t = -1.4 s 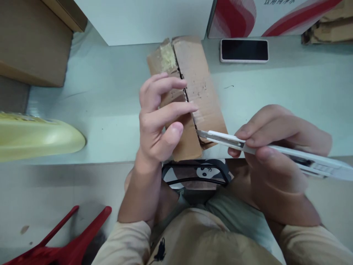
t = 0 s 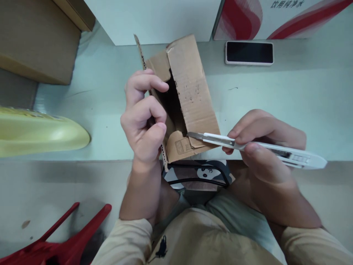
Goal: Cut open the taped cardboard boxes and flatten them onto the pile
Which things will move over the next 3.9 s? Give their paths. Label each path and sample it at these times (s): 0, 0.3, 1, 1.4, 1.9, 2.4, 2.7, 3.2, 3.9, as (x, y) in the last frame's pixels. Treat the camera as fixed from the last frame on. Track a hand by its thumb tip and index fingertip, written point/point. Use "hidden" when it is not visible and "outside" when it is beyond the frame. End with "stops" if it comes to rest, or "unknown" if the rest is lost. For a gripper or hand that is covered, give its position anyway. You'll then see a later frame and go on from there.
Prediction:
small brown cardboard box: (180, 99) (177, 98) (178, 99) (176, 101) (175, 101) (178, 102) (178, 100) (194, 106) (200, 106)
white utility knife: (258, 149) (258, 148) (258, 149) (257, 150) (262, 150) (279, 105) (240, 118) hidden hidden
left hand: (169, 127)/(163, 128) (161, 130)/(158, 121) (161, 111)/(166, 110) (166, 123)/(154, 117) (157, 120)/(140, 121) (149, 120)/(133, 124) (150, 126)/(138, 120) (174, 126)/(145, 127) (177, 116)/(147, 122)
right hand: (236, 148)/(233, 149) (235, 147)/(233, 150) (239, 146)/(234, 152) (238, 145)/(234, 150) (250, 150)/(244, 151) (252, 100)/(254, 91) (223, 116)/(225, 105) (223, 138)/(204, 123) (236, 133)/(214, 117)

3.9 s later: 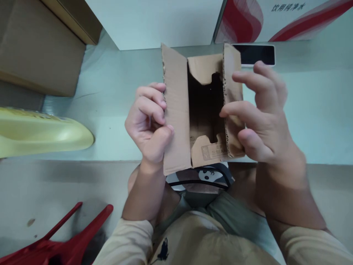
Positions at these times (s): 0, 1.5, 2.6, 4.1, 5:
small brown cardboard box: (202, 109) (173, 97) (215, 73) (215, 76) (202, 101)
left hand: (179, 119)/(150, 124) (116, 110)/(100, 112) (162, 97)/(163, 103) (183, 106)/(182, 93) unknown
right hand: (238, 136)/(216, 119) (238, 105)/(230, 123) (221, 113)/(238, 96) (265, 97)/(249, 109) unknown

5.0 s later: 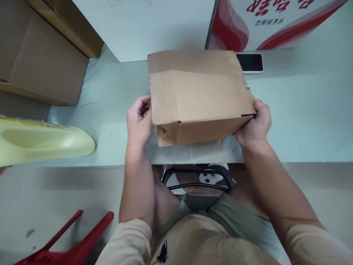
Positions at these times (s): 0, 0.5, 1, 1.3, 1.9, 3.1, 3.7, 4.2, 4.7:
small brown cardboard box: (197, 107) (192, 118) (192, 110) (199, 126) (184, 119) (195, 77) (224, 63) (297, 43) (346, 30)

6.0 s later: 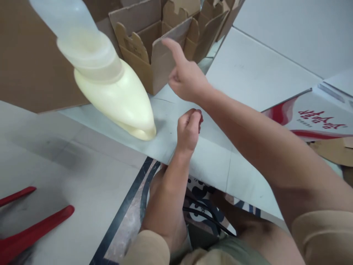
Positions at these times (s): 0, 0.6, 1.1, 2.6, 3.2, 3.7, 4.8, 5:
white utility knife: (291, 175) (291, 175) (291, 175) (291, 175) (291, 175) (264, 167) (311, 181) (307, 183)
small brown cardboard box: (150, 49) (235, 101) outside outside outside outside (348, 161) (344, 161)
left hand: (200, 108)/(197, 124) (226, 148)/(228, 170) (249, 122)/(242, 133) (257, 142)/(231, 151) (259, 145)/(256, 136) (258, 143)/(257, 139) (263, 142)/(254, 141) (262, 142)/(254, 141)
right hand: (175, 82)/(161, 43) (233, 125)/(235, 110) (278, 176)/(305, 162) unknown

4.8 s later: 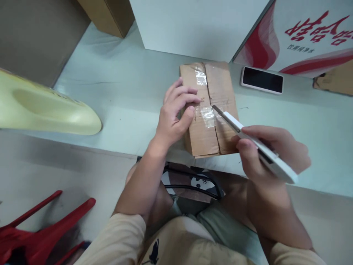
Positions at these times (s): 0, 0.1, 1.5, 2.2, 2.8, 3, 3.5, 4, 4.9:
white utility knife: (256, 144) (251, 148) (254, 156) (284, 182) (287, 131) (263, 141) (257, 143) stops
small brown cardboard box: (210, 109) (209, 109) (210, 109) (211, 109) (209, 109) (210, 109) (190, 99) (194, 90) (216, 88)
left hand: (195, 106)/(199, 105) (195, 106)/(200, 106) (195, 104)/(199, 106) (193, 106)/(199, 105) (192, 106)/(198, 104) (192, 106)/(196, 104) (166, 98)/(172, 92) (178, 110)/(174, 97) (192, 124)/(182, 100)
right hand: (238, 137)/(237, 135) (227, 140)/(234, 140) (229, 146)/(234, 144) (248, 155)/(247, 162) (247, 123)/(255, 107) (232, 133)/(238, 119) (219, 142)/(217, 141) (214, 138)/(214, 118) unknown

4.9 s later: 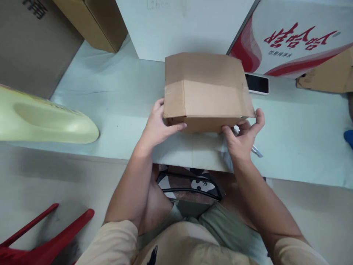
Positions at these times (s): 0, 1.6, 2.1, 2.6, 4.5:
small brown cardboard box: (207, 93) (194, 120) (198, 135) (204, 138) outside
left hand: (186, 128)/(176, 105) (161, 105)/(156, 109) unknown

